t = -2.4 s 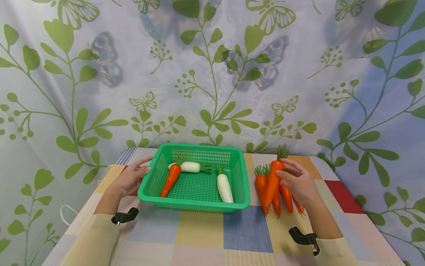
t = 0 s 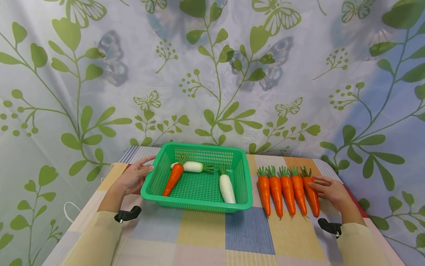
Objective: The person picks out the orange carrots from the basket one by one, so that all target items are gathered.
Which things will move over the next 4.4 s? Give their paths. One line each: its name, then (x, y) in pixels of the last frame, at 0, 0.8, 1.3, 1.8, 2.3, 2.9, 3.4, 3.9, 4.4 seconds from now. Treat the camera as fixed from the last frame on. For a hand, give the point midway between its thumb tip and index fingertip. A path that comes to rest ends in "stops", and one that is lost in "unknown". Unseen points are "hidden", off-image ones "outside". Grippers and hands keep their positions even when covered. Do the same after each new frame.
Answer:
right hand: (315, 181) (318, 176) (313, 174) (300, 180) (277, 182) (258, 179) (243, 177) (228, 170) (216, 164)

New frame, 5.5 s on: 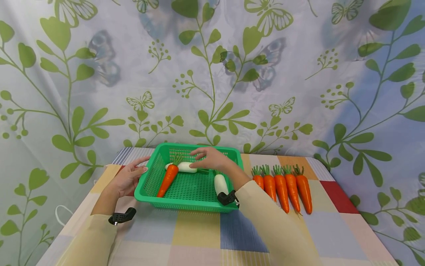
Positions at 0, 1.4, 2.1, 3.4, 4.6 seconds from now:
orange carrot: (169, 179) (169, 179) (169, 180) (171, 177) (180, 173)
right hand: (192, 161) (176, 167) (171, 170) (175, 166) (184, 159)

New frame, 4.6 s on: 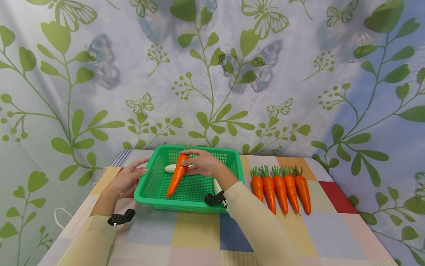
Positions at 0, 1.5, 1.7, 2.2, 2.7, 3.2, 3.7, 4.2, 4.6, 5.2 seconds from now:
orange carrot: (179, 174) (216, 185) (225, 187) (248, 186) (269, 190) (290, 192) (306, 192) (315, 192) stops
right hand: (183, 159) (220, 167) (229, 169) (253, 170) (275, 174) (296, 177) (313, 178) (320, 178) stops

